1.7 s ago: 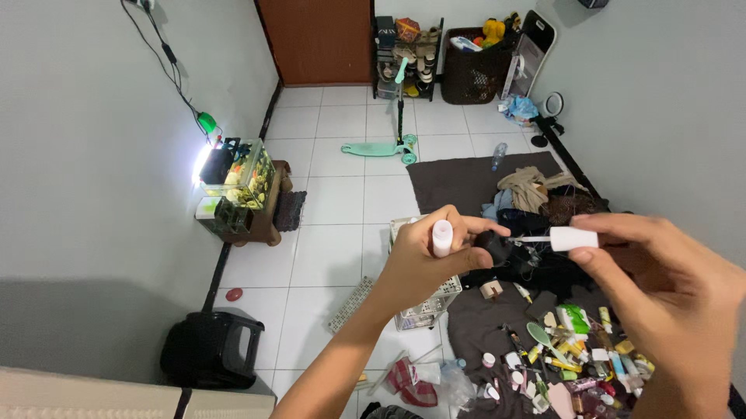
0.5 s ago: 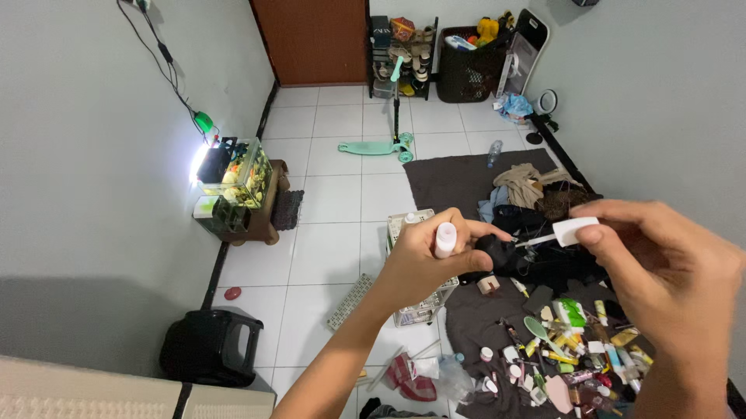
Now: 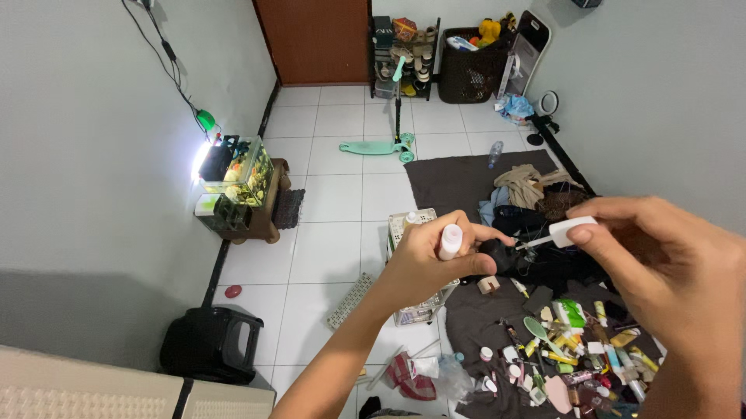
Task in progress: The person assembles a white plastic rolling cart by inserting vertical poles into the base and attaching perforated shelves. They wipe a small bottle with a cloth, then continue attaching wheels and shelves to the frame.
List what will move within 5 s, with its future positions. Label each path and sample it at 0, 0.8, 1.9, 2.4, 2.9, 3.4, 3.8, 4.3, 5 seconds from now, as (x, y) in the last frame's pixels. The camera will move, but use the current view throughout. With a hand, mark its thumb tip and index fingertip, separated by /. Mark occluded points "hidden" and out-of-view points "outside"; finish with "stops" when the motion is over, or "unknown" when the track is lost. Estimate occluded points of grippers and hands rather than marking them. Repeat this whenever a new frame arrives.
small white glue bottle with pink label: (450, 242) (452, 238) (443, 243) (447, 237) (441, 234) (425, 230) stops
white brush cap: (571, 230) (527, 226) (484, 236) (471, 239) (512, 222) (554, 219) (548, 223) stops
black caster wheel: (498, 254) (474, 233) (457, 232) (457, 229) (456, 227) (469, 234) (474, 235) stops
left hand: (495, 263)/(461, 254) (483, 257)/(472, 235) (458, 250)/(450, 230) (449, 247)/(446, 231) (468, 246)/(449, 227) (471, 242)/(434, 241) stops
right hand: (577, 223)/(584, 210) (532, 226)/(543, 201) (487, 242)/(491, 217) (476, 248)/(476, 227) (519, 225)/(521, 201) (562, 224)/(563, 197) (559, 229)/(559, 199) stops

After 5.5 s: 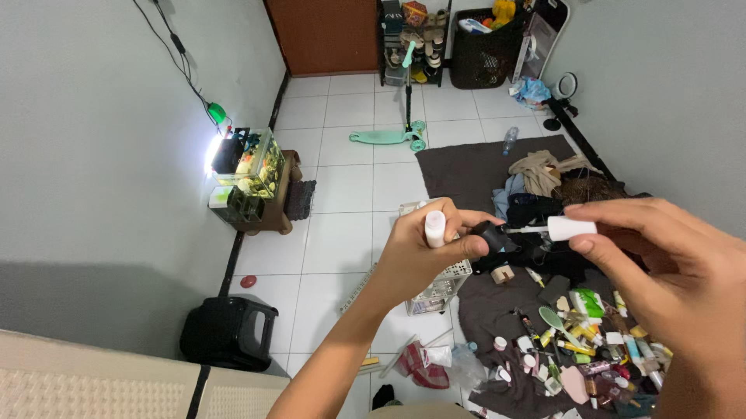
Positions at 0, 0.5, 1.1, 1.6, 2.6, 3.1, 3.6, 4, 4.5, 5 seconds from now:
small white glue bottle with pink label: (435, 229) (435, 230) (436, 231) (434, 231) (454, 240) (457, 237) (460, 236) (460, 238) (440, 231) (419, 236)
white brush cap: (570, 228) (571, 227) (570, 222) (569, 221) (545, 235) (519, 242) (506, 241) (492, 241) (544, 224) (552, 221)
black caster wheel: (491, 236) (491, 238) (493, 239) (491, 238) (477, 223) (468, 217) (465, 214) (465, 215) (458, 221) (471, 239)
left hand: (484, 245)/(446, 240) (485, 246)/(446, 241) (486, 248)/(447, 242) (485, 247)/(446, 241) (488, 244)/(459, 237) (465, 235)/(468, 212) (452, 239)/(464, 216) (459, 234)/(461, 214) (467, 237)/(455, 221) (469, 250)/(434, 244)
right hand: (579, 234)/(579, 204) (578, 235)/(579, 202) (579, 227)/(582, 197) (580, 229)/(584, 200) (558, 239)/(579, 210) (530, 250)/(544, 222) (515, 248)/(527, 222) (496, 253)/(506, 223) (557, 230)/(570, 201) (567, 229)/(581, 199)

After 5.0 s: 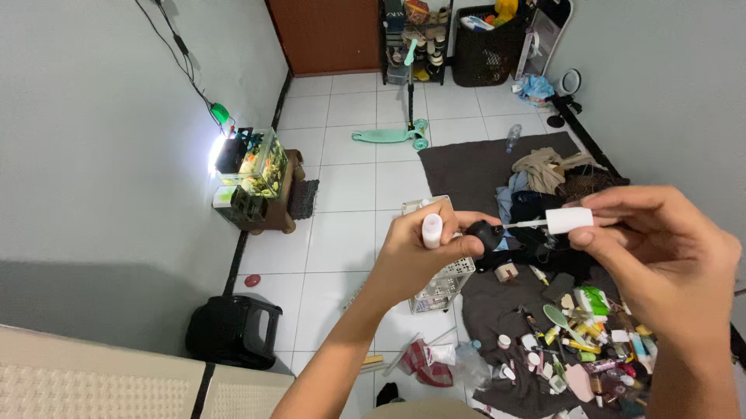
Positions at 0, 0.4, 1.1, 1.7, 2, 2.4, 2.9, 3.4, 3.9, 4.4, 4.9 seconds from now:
small white glue bottle with pink label: (431, 232) (432, 230) (435, 229) (435, 230) (434, 230) (435, 231) (439, 232) (458, 241) (460, 243) (461, 245) (460, 254)
white brush cap: (568, 219) (565, 223) (570, 225) (568, 231) (566, 232) (572, 231) (582, 227) (551, 230) (522, 240) (503, 242) (478, 247)
black caster wheel: (484, 235) (489, 239) (494, 242) (493, 239) (493, 239) (495, 239) (499, 242) (481, 229) (475, 231) (474, 234) hidden
left hand: (481, 246)/(445, 240) (481, 248)/(445, 240) (486, 246)/(448, 240) (485, 249)/(446, 241) (487, 246)/(450, 242) (486, 248)/(447, 242) (492, 249)/(450, 242) (491, 249)/(464, 242) (481, 251)/(472, 231) (475, 251)/(472, 235) (468, 261)/(466, 244)
right hand: (583, 227)/(598, 197) (579, 230)/(594, 200) (586, 233)/(602, 204) (583, 237)/(596, 206) (580, 237)/(597, 210) (587, 235)/(601, 206) (595, 234)/(610, 205) (565, 241)/(580, 208) (535, 248)/(544, 218) (517, 255)/(520, 230) (485, 259)/(493, 242)

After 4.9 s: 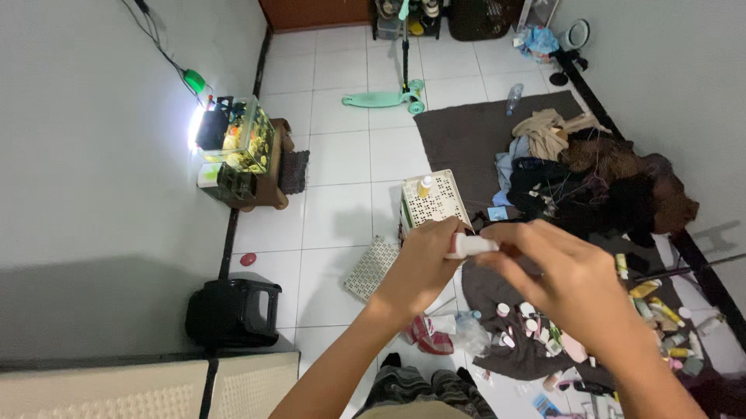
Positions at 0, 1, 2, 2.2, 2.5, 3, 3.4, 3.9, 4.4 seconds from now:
small white glue bottle with pink label: (456, 246) (410, 262) (415, 308) (417, 309) (417, 310) (420, 311) (420, 310) (440, 317) (444, 315)
white brush cap: (480, 244) (424, 246) hidden hidden hidden hidden (424, 311) (436, 312) (448, 312)
black caster wheel: hidden hidden hidden hidden hidden hidden (422, 306) (407, 300) (406, 300)
left hand: (465, 253)/(463, 234) (415, 274)/(412, 260) (418, 315)/(418, 307) (417, 312)/(418, 308) (421, 316)/(419, 312) (424, 317)/(423, 313) (416, 310)/(418, 308) (408, 303)/(406, 296) (408, 302)/(406, 297)
right hand: (488, 259)/(498, 238) (423, 261)/(424, 247) (418, 304)/(420, 303) (419, 306)/(423, 304) (418, 307)/(424, 308) (421, 308)/(426, 308) (424, 312)/(429, 311) (442, 311)/(445, 306) (427, 304)/(427, 305)

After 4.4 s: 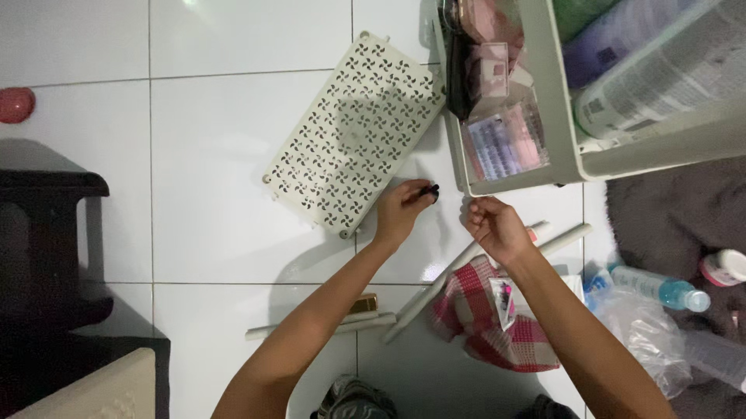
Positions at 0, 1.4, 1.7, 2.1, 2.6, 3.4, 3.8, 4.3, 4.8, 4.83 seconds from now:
black caster wheel: (429, 192) (457, 194) (459, 192) (458, 193) (458, 196) (459, 194) (441, 199) (456, 199) stops
left hand: (433, 198)/(429, 185) (462, 201)/(457, 184) (465, 199)/(459, 182) (462, 197)/(460, 183) (462, 200)/(459, 186) (458, 195)/(457, 182) (442, 200)/(447, 186) (457, 199)/(458, 186) stops
right hand: (479, 202)/(479, 203) (498, 206)/(520, 195) (505, 202)/(527, 195) (510, 202)/(531, 186) (517, 193)/(526, 186) (514, 202)/(539, 190) (473, 201)/(473, 201) (479, 201)/(476, 202) stops

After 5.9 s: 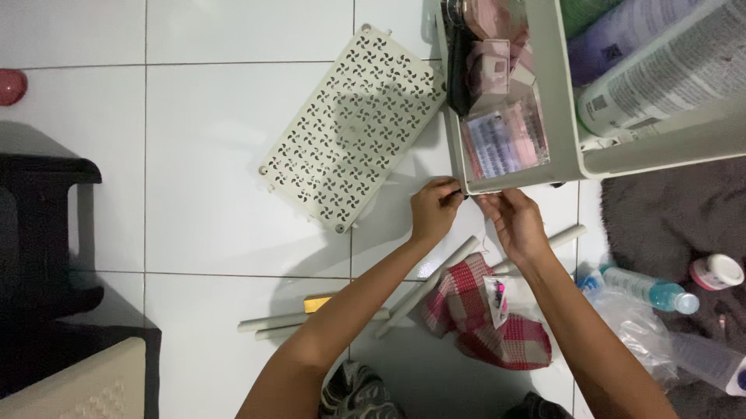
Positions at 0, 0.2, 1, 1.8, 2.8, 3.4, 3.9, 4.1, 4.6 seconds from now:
black caster wheel: (458, 193) (459, 193) (457, 193) (446, 188) (408, 94) outside hidden hidden outside
white plastic tiered cart: (580, 91) (580, 91) (580, 91) (580, 91) outside outside outside outside outside
left hand: (460, 195)/(462, 184) (459, 193)/(460, 182) (456, 196)/(458, 183) (446, 187)/(448, 164) (411, 101)/(392, 86) outside unknown
right hand: (506, 186)/(487, 188) (507, 189)/(489, 189) (507, 186)/(488, 186) (553, 231)/(567, 239) outside outside outside unknown

